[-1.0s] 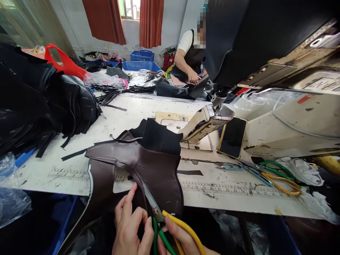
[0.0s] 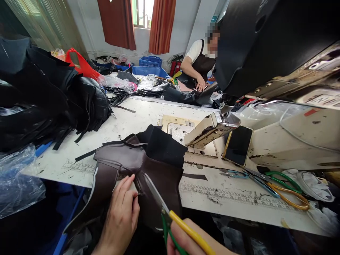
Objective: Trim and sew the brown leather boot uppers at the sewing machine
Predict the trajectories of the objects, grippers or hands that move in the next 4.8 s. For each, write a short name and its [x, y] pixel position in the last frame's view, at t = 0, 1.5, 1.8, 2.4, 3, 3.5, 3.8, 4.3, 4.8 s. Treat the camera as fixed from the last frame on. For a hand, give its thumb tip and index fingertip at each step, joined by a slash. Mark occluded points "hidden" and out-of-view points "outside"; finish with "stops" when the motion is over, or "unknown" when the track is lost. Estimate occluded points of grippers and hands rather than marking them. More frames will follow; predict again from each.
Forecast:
scissors with yellow and green handles: [168, 217] [158, 215] [157, 212] [156, 208] [157, 207] [149, 212] [148, 214] [154, 184] [151, 208]
brown leather boot upper: [139, 172] [137, 172] [137, 171] [137, 172] [137, 176] [135, 178] stops
left hand: [133, 197]/[138, 196] [135, 200]/[139, 203] [134, 201]/[139, 204] [132, 205]/[135, 207] [124, 209]/[128, 216] [113, 195]/[115, 193] [124, 189]/[122, 185] [118, 189]/[121, 189] [116, 190]/[119, 190]
right hand: [163, 223]/outside [156, 214]/outside [155, 210]/[165, 254] [155, 203]/[165, 248] [157, 200]/[167, 243] [147, 205]/[161, 246] [144, 218]/outside [149, 172]/[149, 203] [150, 203]/[164, 248]

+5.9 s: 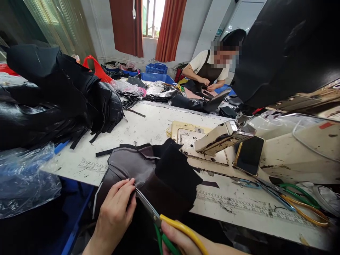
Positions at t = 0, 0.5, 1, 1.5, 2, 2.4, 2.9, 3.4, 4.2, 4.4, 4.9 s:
scissors with yellow and green handles: [160, 222] [157, 223] [157, 224] [159, 223] [158, 223] [157, 222] [157, 217] [152, 211] [144, 205] [140, 203] [158, 228]
brown leather boot upper: [150, 181] [149, 181] [149, 181] [149, 181] [149, 181] [151, 181] [151, 181] [150, 182] [151, 183] [151, 184] [168, 197]
left hand: [131, 194]/[136, 187] [128, 193]/[135, 188] [129, 193]/[134, 188] [129, 194]/[134, 189] [130, 193]/[135, 189] [128, 194]/[133, 190] [128, 195]/[133, 191] [128, 197]/[134, 193] [122, 201]/[129, 200] [119, 189]/[119, 186] [138, 195]/[138, 199]
right hand: [161, 219]/outside [159, 222]/outside [159, 222]/outside [163, 210]/outside [162, 213]/outside [159, 221]/outside [158, 212]/[163, 254] [157, 204]/[161, 247] [144, 191]/[146, 234] [141, 193]/[142, 238] [160, 218]/[153, 254]

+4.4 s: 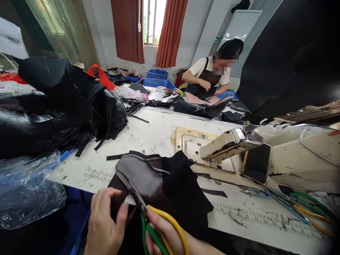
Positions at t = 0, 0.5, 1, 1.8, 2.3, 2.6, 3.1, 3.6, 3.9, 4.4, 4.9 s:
scissors with yellow and green handles: [147, 213] [167, 241] [202, 247] [198, 249] outside [196, 253] [192, 246] [196, 249] [193, 234] [194, 221] [227, 208]
brown leather boot upper: [158, 193] [177, 208] [214, 219] [216, 231] [224, 236] [224, 232] [221, 229] [222, 231] [223, 230] [223, 222] [206, 219]
left hand: [126, 199]/[126, 195] [145, 205]/[145, 210] [181, 208]/[182, 212] [187, 221]/[186, 223] [189, 218]/[181, 211] [189, 209]/[182, 213] [186, 210]/[181, 217] [182, 212]/[180, 217] [180, 214]/[178, 222] [180, 215]/[175, 224] [168, 217]/[158, 191]
right hand: [148, 203]/[151, 253] [169, 230]/outside [204, 233]/outside [205, 240]/outside [201, 235]/outside [201, 234]/outside [196, 228]/outside [202, 229]/outside [194, 219]/outside [194, 208]/[202, 251] [223, 189]/[226, 219]

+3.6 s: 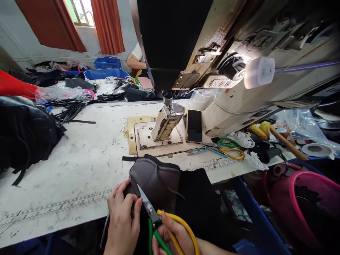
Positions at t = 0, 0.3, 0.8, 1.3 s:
scissors with yellow and green handles: [158, 222] [153, 212] [149, 202] [171, 177]
brown leather boot upper: [169, 198] [170, 197] [169, 190] [156, 196]
left hand: [137, 200]/[137, 206] [135, 204]/[136, 212] [134, 205]/[132, 215] [118, 216]/[111, 194]
right hand: [162, 202]/outside [156, 198]/[149, 243] [152, 189]/[153, 226] [170, 162]/[168, 187]

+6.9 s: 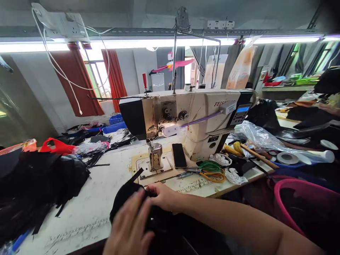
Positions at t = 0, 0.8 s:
brown leather boot upper: [146, 212] [150, 172]
right hand: [146, 205]/[143, 197] [166, 169]/[154, 156]

